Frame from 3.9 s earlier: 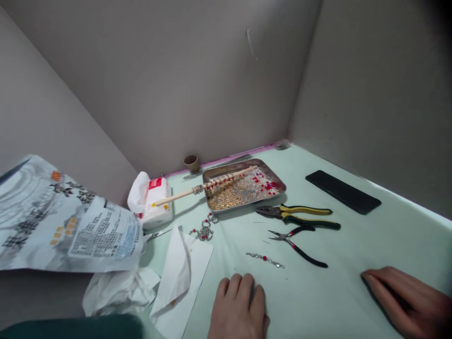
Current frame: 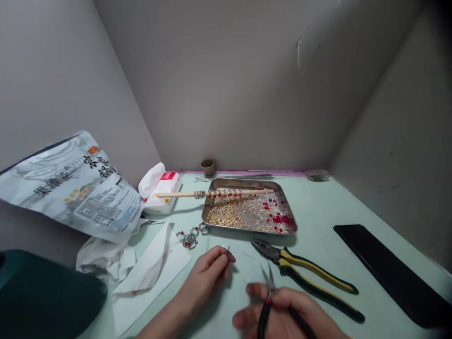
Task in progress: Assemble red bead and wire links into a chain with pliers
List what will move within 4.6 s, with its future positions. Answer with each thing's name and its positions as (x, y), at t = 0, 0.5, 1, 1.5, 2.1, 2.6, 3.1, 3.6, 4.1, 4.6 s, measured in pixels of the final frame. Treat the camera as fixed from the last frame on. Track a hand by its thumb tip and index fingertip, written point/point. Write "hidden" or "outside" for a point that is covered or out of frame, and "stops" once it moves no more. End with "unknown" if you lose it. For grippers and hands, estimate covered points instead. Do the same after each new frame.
small black-handled needle-nose pliers: (272, 298) (267, 278) (270, 275) (258, 296) (255, 292) (255, 295) (250, 293) (252, 294) (252, 290) (250, 288)
red bead and wire link chain: (227, 251) (223, 253) (229, 252) (232, 254) (231, 256) (230, 259) (232, 258) (233, 263) stops
left hand: (229, 254)/(234, 263) (224, 255)/(230, 259) (233, 254)/(233, 258) (232, 256)/(235, 259) (233, 259)/(233, 263) (233, 259)/(229, 269) (233, 260)/(231, 273) (235, 265)/(234, 276) (239, 267)/(234, 279) (232, 264)/(234, 275)
right hand: (280, 289)/(258, 284) (255, 289)/(239, 282) (259, 278)/(240, 275) (259, 299)/(232, 282) (250, 277)/(235, 309) (249, 305)/(229, 309) (244, 291)/(232, 316) (241, 292)/(233, 313) (240, 301)/(241, 321) (238, 299)/(243, 319)

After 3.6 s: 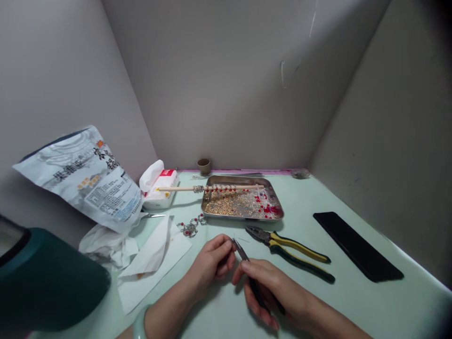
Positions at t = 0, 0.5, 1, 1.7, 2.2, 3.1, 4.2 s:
small black-handled needle-nose pliers: (249, 266) (248, 264) (246, 262) (252, 254) (251, 258) (248, 261) (246, 262)
right hand: (240, 260)/(234, 280) (239, 270)/(240, 286) (238, 266)/(242, 284) (246, 260)/(243, 257) (245, 263)/(251, 271) (239, 264)/(250, 278) (239, 264)/(240, 280)

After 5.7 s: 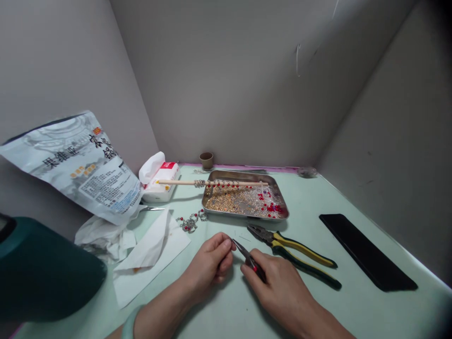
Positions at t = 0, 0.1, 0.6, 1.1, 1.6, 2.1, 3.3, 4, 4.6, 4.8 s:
red bead and wire link chain: (232, 241) (232, 241) (231, 241) (230, 241) (230, 245) (228, 245) (228, 248) (227, 250) stops
left hand: (233, 239)/(233, 250) (233, 239)/(234, 251) (234, 243)/(230, 254) (234, 241)/(231, 252) (230, 245)/(224, 253) (230, 246)/(222, 253) (230, 245)/(228, 255) (228, 249)/(228, 259) (228, 252)/(225, 262) (228, 253)/(223, 263)
right hand: (245, 265)/(253, 276) (246, 265)/(252, 275) (246, 265)/(251, 274) (247, 263)/(251, 270) (249, 263)/(252, 269) (251, 259)/(250, 261) (245, 264)/(248, 268) (249, 264)/(245, 262) (247, 270)/(258, 283) (247, 278)/(252, 293)

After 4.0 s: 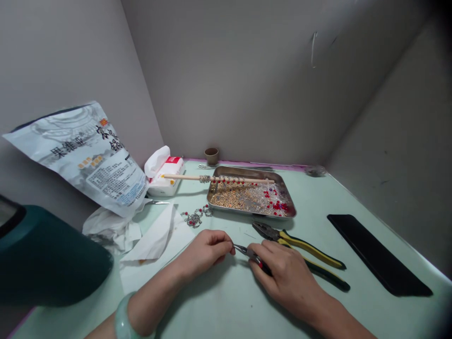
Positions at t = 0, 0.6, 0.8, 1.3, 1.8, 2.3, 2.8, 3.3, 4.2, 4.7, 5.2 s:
small black-handled needle-nose pliers: (254, 257) (255, 262) (255, 265) (258, 261) (256, 257) (255, 258) (254, 259) (257, 254) (272, 244) (270, 247) (269, 251)
red bead and wire link chain: (233, 247) (235, 248) (236, 248) (237, 242) (235, 238) (236, 239) (236, 240) (236, 237) (243, 241) (254, 259) (243, 275)
left hand: (234, 245)/(234, 255) (234, 248)/(231, 258) (235, 249)/(229, 259) (238, 239)/(236, 251) (234, 238)/(234, 244) (239, 240)/(236, 248) (240, 241)/(240, 253) (236, 238)/(238, 245) (244, 243)/(244, 247) (257, 262)/(250, 259) (210, 337)/outside
right hand: (255, 261)/(251, 259) (253, 267)/(264, 280) (254, 276)/(259, 290) (252, 270)/(252, 283) (249, 261)/(261, 272) (251, 261)/(258, 271) (248, 263)/(258, 276) (249, 259)/(262, 273) (258, 254)/(253, 252) (258, 257)/(261, 265) (258, 262)/(260, 265)

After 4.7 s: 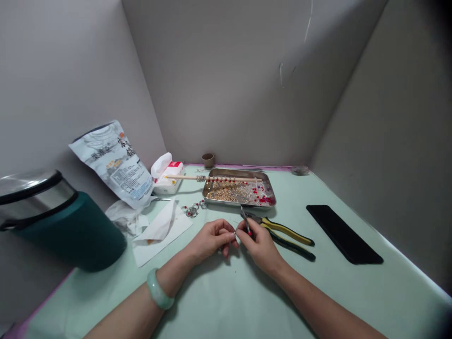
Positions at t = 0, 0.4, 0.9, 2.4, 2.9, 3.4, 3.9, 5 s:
small black-handled needle-nose pliers: (246, 223) (246, 226) (246, 232) (243, 238) (234, 224) (235, 226) (235, 227) (233, 232)
red bead and wire link chain: (234, 233) (226, 245) (225, 252) (226, 223) (221, 217) (219, 213) (218, 214) (216, 219)
left hand: (237, 234)/(233, 234) (198, 277)/(200, 285) unknown
right hand: (238, 230)/(240, 236) (238, 234)/(239, 238) (237, 240)/(239, 244) (242, 231)/(229, 227) (227, 226)/(224, 222) (234, 229)/(232, 226) (232, 230)/(230, 227) (229, 237)/(225, 234)

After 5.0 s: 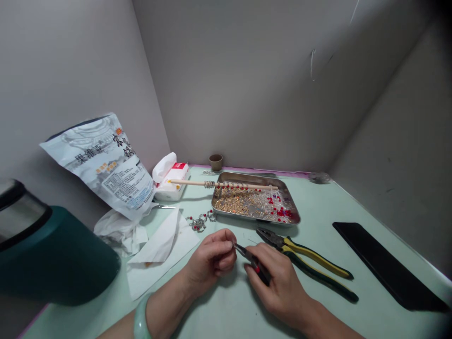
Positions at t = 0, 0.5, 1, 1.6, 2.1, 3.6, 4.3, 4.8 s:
small black-handled needle-nose pliers: (254, 261) (254, 266) (253, 268) (254, 269) (257, 271) (258, 258) (259, 252) (257, 251)
red bead and wire link chain: (234, 245) (233, 250) (233, 255) (234, 257) (236, 263) (238, 245) (238, 238) (237, 238)
left hand: (233, 245)/(231, 247) (232, 250)/(231, 252) (233, 256)/(230, 258) (233, 258)/(230, 260) (234, 265)/(234, 267) (237, 249)/(240, 255) (240, 240)/(239, 243) (242, 239)/(238, 245)
right hand: (249, 267)/(244, 263) (248, 272)/(243, 269) (247, 274)/(247, 278) (250, 275)/(247, 276) (256, 276)/(246, 273) (252, 264)/(250, 267) (254, 256)/(252, 258) (255, 256)/(251, 255)

